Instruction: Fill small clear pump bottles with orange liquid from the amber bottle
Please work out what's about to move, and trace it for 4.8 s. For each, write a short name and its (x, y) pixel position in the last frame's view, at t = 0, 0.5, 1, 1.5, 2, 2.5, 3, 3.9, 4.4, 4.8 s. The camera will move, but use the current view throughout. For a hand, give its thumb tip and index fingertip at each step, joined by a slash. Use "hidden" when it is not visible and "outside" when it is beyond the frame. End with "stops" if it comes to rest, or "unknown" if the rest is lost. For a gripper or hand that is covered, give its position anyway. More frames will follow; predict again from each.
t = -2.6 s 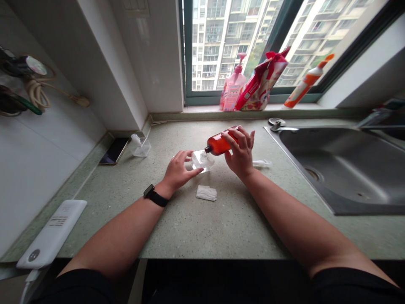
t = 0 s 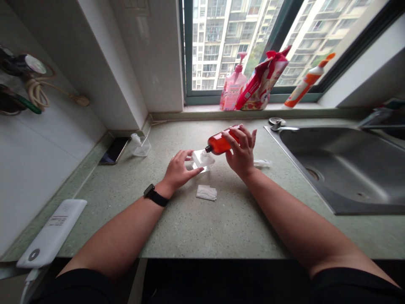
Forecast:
right hand: (229, 147)/(221, 132) (229, 147)/(221, 133) (229, 147)/(221, 132) (229, 147)/(220, 132) (229, 146)/(219, 133) (229, 146)/(220, 133) (227, 149)/(219, 133) (217, 149)/(228, 136) (224, 146)/(236, 132) (208, 186)/(206, 183)

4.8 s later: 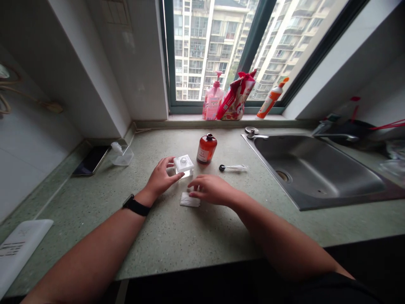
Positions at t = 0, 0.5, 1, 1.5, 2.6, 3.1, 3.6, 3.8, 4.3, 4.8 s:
clear square bottle: (184, 166) (185, 167) (188, 172) (190, 175) (181, 163) (185, 167) (187, 169) stops
white pump head with tube: (238, 168) (238, 168) (238, 168) (238, 168) (238, 168) (236, 168) (240, 156) (224, 147) (207, 150) (199, 152)
folded white tissue: (190, 199) (197, 169) (194, 166) (195, 169) (189, 188) (193, 189) stops
left hand: (183, 174)/(176, 161) (185, 177)/(178, 161) (190, 182)/(186, 165) (191, 186)/(188, 167) (183, 172)/(172, 158) (186, 174)/(176, 161) (187, 176)/(178, 163) stops
right hand: (191, 193)/(190, 190) (195, 173)/(198, 169) (200, 167)/(195, 166) (201, 172)/(189, 170) (195, 189)/(188, 187) (232, 169)/(231, 160) (236, 160)/(235, 156) (223, 152)/(221, 149) (205, 153)/(206, 149) (196, 160)/(197, 155)

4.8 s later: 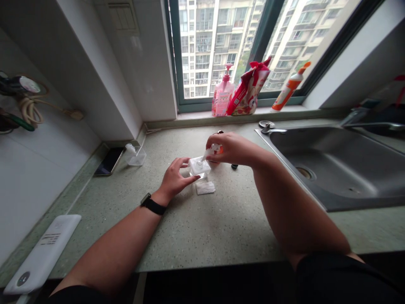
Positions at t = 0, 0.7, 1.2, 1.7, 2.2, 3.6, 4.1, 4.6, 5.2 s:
clear square bottle: (199, 168) (199, 168) (199, 168) (197, 167) (197, 167) (196, 166) (194, 162) (203, 168) (263, 146)
white pump head with tube: (211, 151) (200, 158) (200, 160) (198, 156) (198, 156) (197, 157) (194, 152) (204, 150) (269, 129)
left hand: (200, 178)/(191, 162) (199, 177)/(192, 161) (198, 178)/(194, 160) (197, 175)/(190, 160) (197, 175)/(190, 161) (197, 175)/(190, 158) (196, 172)/(185, 157) (194, 175)/(190, 158) (188, 166)/(191, 160)
right hand: (208, 159)/(209, 153) (201, 165)/(198, 161) (202, 167)/(199, 165) (205, 165)/(197, 161) (208, 158)/(198, 158) (197, 166)/(195, 161) (191, 161)/(192, 157) (201, 154)/(199, 151) (262, 132)/(263, 131)

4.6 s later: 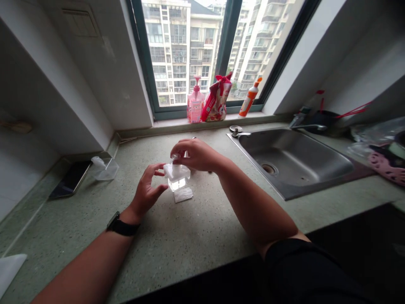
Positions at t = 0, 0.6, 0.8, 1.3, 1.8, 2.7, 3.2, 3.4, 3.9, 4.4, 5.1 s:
clear square bottle: (177, 175) (230, 149) (226, 149) stops
clear square bottle: (107, 171) (107, 171) (107, 171) (107, 171) (107, 171) (121, 164) (158, 172) (165, 174) (169, 178) stops
white pump head with tube: (175, 158) (232, 134) (231, 137) stops
white pump head with tube: (98, 162) (98, 162) (98, 162) (98, 162) (98, 162) (115, 156) (162, 168) (170, 172) (176, 175) (175, 171) (179, 173)
left hand: (169, 184)/(165, 166) (162, 175)/(167, 167) (161, 175)/(167, 168) (162, 175)/(168, 169) (156, 169)/(152, 160) (130, 164)/(105, 152) (169, 180)/(153, 158) (174, 184)/(160, 161) (179, 188)/(168, 165) stops
right hand: (173, 161)/(172, 159) (229, 136)/(229, 136) (228, 140)/(227, 138) (229, 142)/(226, 138) (237, 122)/(232, 112) (180, 180)/(177, 179) (173, 183)/(175, 184) (174, 177)/(177, 167) (172, 178)/(175, 171) (175, 177)/(174, 169) (172, 179)/(174, 167)

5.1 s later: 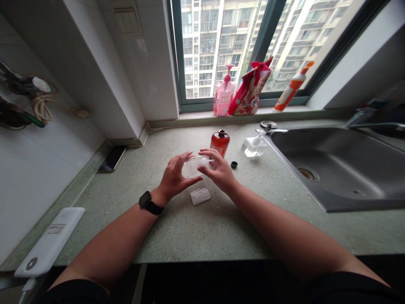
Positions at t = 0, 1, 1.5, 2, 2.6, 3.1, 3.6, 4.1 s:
clear square bottle: (193, 166) (192, 167) (185, 163) (186, 162) (189, 160) (187, 160) (188, 158) (190, 162)
white pump head with tube: (204, 164) (203, 164) (209, 161) (215, 162) (245, 154) (254, 167) (252, 168) hidden
left hand: (202, 180)/(192, 153) (201, 178)/(191, 150) (193, 171)/(187, 148) (192, 171)/(185, 149) stops
right hand: (197, 169)/(199, 157) (197, 167)/(200, 160) (206, 165)/(208, 162) (214, 166)/(214, 161) (241, 161)/(239, 155) (254, 174)/(252, 170) (252, 174)/(250, 169) (230, 155)/(237, 137)

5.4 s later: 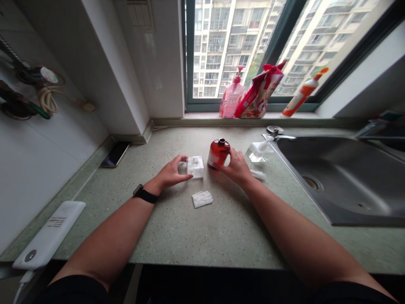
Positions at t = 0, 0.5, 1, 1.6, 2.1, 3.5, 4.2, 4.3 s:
amber bottle: (218, 154) (222, 151) (222, 152) (223, 152) (223, 151) stops
left hand: (193, 178)/(190, 160) (198, 176)/(191, 160) (200, 176)/(192, 160) (203, 179)/(193, 162) stops
right hand: (215, 164)/(220, 148) (221, 160)/(226, 143) (225, 158)/(224, 144) (229, 157)/(223, 143) (231, 156)/(223, 143) stops

